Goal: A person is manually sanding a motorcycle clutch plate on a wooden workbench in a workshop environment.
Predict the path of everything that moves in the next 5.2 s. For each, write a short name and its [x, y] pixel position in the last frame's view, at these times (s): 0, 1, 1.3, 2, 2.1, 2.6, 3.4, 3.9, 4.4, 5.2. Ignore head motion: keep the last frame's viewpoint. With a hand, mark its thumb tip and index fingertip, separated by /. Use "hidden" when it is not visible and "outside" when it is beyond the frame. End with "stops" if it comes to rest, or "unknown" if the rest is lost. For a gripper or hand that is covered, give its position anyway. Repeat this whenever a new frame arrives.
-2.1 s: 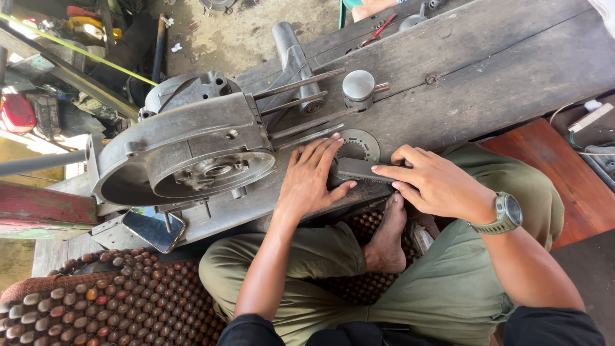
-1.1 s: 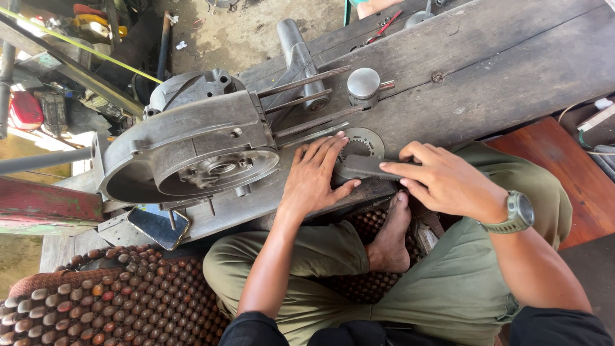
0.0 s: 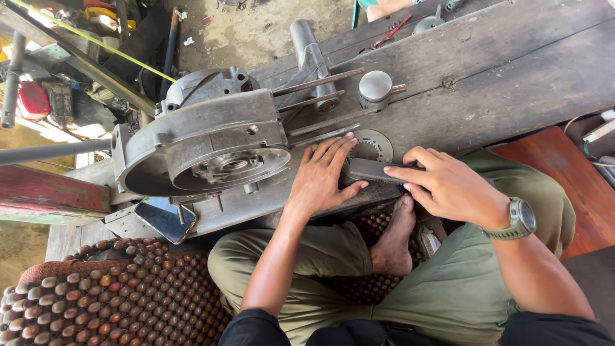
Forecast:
flat dark metal file: [381, 171] [377, 174] [383, 165] [383, 165] [383, 165] [384, 164] [391, 162] [384, 169] [388, 163] [384, 168]
right hand: [409, 185]/[387, 172] [406, 189]/[385, 174] [413, 182]/[391, 166] [414, 181]/[392, 166] [413, 182]/[392, 166] [415, 179]/[393, 165] [419, 178]/[399, 163] [413, 184]/[393, 173] [418, 178]/[397, 164] [414, 181]/[393, 169]

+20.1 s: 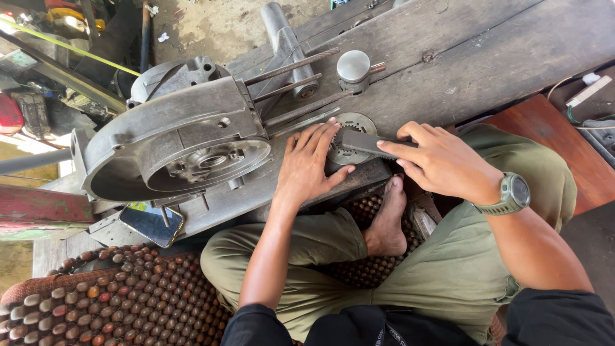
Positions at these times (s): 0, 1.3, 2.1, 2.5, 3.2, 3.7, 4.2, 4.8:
flat dark metal file: [374, 144] [377, 159] [377, 150] [365, 146] [361, 150] [367, 144] [359, 152] [369, 141]
left hand: [351, 169]/[337, 126] [358, 173]/[350, 129] [353, 173]/[340, 127] [346, 169]/[328, 124] stops
right hand: [402, 163]/[380, 146] [404, 180]/[385, 158] [409, 163]/[385, 149] [403, 155]/[372, 144] [398, 159]/[368, 148] [406, 153]/[376, 143] [395, 161]/[365, 150] [404, 153]/[375, 139]

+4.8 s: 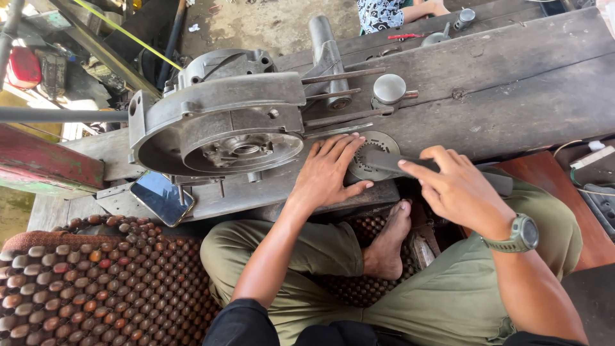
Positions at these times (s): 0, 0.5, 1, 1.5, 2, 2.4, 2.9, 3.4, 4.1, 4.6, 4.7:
right hand: [427, 180]/[403, 163] [422, 185]/[401, 174] [423, 183]/[403, 169] [416, 188]/[397, 174] [432, 178]/[410, 159] [429, 183]/[406, 163] [421, 187]/[398, 168] [426, 182]/[406, 163] [424, 185]/[404, 165] stops

